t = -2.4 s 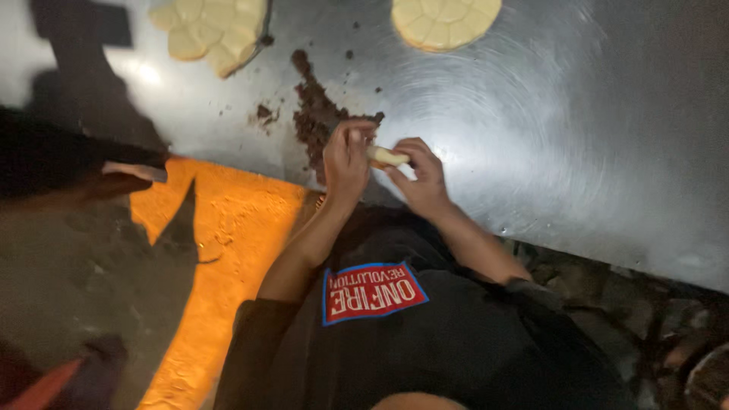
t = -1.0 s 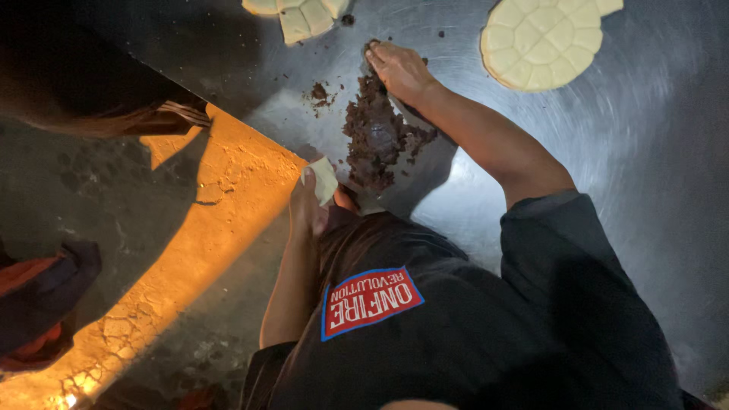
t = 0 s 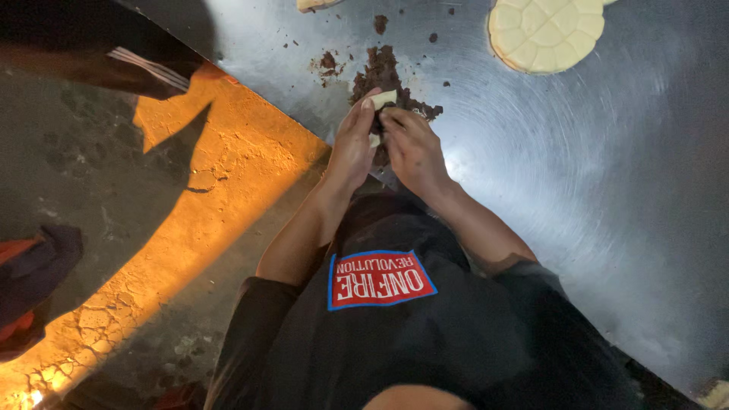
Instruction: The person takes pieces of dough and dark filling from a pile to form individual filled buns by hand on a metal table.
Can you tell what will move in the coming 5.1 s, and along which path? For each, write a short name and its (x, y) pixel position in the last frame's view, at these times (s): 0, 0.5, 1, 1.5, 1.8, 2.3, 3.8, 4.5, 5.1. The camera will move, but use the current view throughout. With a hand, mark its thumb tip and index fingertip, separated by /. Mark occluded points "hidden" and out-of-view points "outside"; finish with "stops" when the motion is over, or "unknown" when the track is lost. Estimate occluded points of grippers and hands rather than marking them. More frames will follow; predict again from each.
pale dough piece: (380, 112) (392, 127) (393, 122) (405, 115) (434, 120) (421, 185) hidden hidden hidden
left hand: (364, 103)/(382, 92) (381, 117)/(395, 102) (398, 129)/(402, 106) (414, 148)/(367, 101) (403, 153)/(396, 112) (400, 162)/(405, 156) (402, 160)/(397, 151) (380, 150)/(379, 136) (377, 132)/(370, 115)
right hand: (387, 136)/(381, 115) (414, 111)/(413, 98) (393, 163)/(390, 153) (410, 144)/(415, 132) (442, 137)/(448, 119) (423, 178)/(435, 165) (461, 115)/(479, 90) (439, 119)/(457, 94) (434, 21)/outside

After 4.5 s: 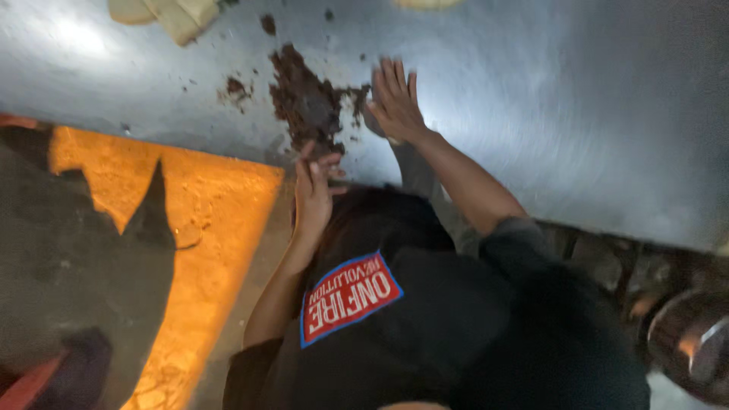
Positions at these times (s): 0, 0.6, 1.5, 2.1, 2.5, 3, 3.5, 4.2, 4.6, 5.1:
pale dough piece: hidden hidden outside (376, 116) (315, 148) (282, 129) (245, 176) (282, 106) (285, 122) (294, 125)
left hand: (315, 162)/(312, 145) (306, 145)/(294, 128) (341, 146)/(334, 129) (354, 90)/(372, 95) (286, 109)/(304, 140) (257, 124)/(268, 108) (224, 181)/(235, 166) (260, 111)/(277, 90) (270, 123)/(273, 99) (249, 127)/(303, 117)
right hand: (369, 102)/(378, 68) (308, 15)/outside outside (378, 130)/(386, 108) (309, 139)/(318, 139) (313, 145)/(288, 135) (301, 75)/(289, 70) (291, 133)/(278, 120) (320, 133)/(291, 123) (292, 167)/(285, 149)

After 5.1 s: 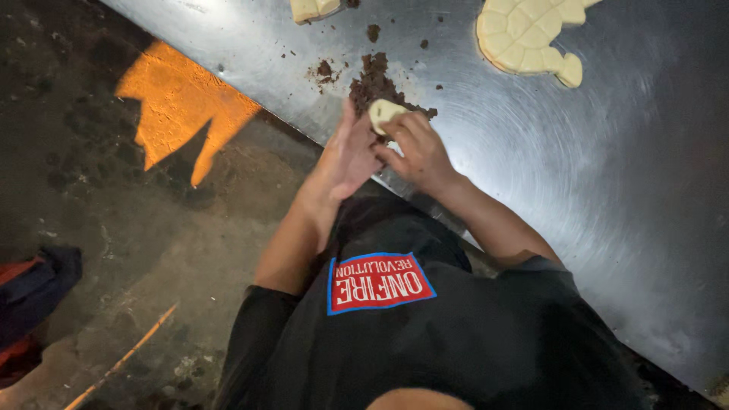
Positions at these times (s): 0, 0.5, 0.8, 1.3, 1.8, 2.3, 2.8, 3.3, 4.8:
pale dough piece: (386, 116) (396, 117) (417, 110) (410, 185) (396, 164) (424, 152) (462, 158) (462, 158) hidden
left hand: (348, 106)/(390, 114) (389, 134)/(369, 88) (388, 170)/(397, 115) (398, 175)/(403, 169) (369, 104)/(393, 129) (428, 115)/(440, 148) (389, 148)/(389, 151) (381, 153)/(379, 146) (340, 150)/(346, 144)
right hand: (377, 150)/(381, 131) (395, 134)/(410, 123) (416, 123)/(426, 117) (417, 198)/(423, 173) (403, 177)/(409, 151) (439, 159)/(436, 147) (477, 125)/(481, 110) (457, 108)/(474, 87) (463, 87)/(473, 59)

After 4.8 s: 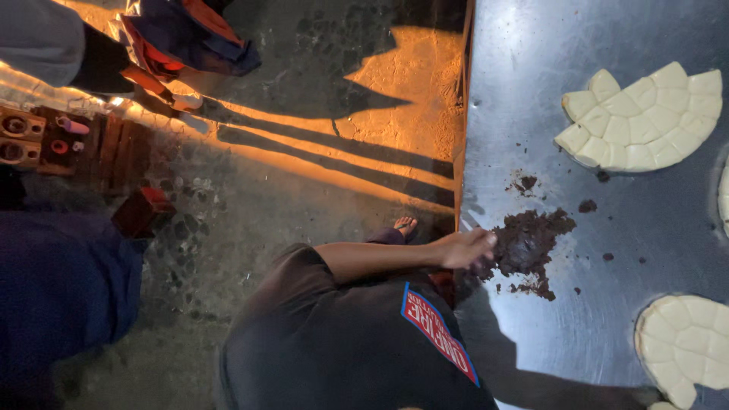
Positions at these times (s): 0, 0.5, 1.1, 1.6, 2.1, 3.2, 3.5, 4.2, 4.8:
pale dough piece: hidden hidden (562, 306) (521, 240) (475, 217) (469, 233) (471, 232) (563, 269) (581, 289)
left hand: (492, 239)/(491, 238) (537, 265)/(536, 254) (597, 268)/(569, 290) (524, 230)/(529, 237) (484, 212)/(485, 206) (474, 210)/(488, 227) (470, 214)/(486, 222) (542, 236)/(551, 255) (555, 277)/(562, 273)
right hand: (600, 320)/(630, 317) (579, 330)/(606, 327) (599, 304)/(595, 311) (547, 289)/(554, 269) (586, 293)/(600, 274) (562, 284)/(574, 269) (550, 269)/(560, 265) (557, 299)/(566, 290) (573, 297)/(581, 291)

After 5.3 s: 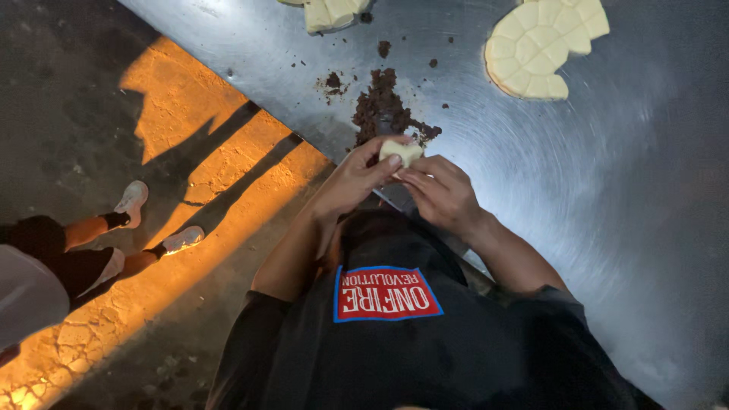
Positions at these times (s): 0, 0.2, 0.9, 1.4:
pale dough piece: (400, 154) (411, 168) (414, 173) (381, 197)
left hand: (396, 158)/(406, 142) (403, 175)/(409, 142) (391, 162)/(394, 153) (357, 152)/(378, 169)
right hand: (406, 181)/(406, 167) (418, 182)/(435, 152) (421, 203)/(429, 166) (379, 204)/(394, 186)

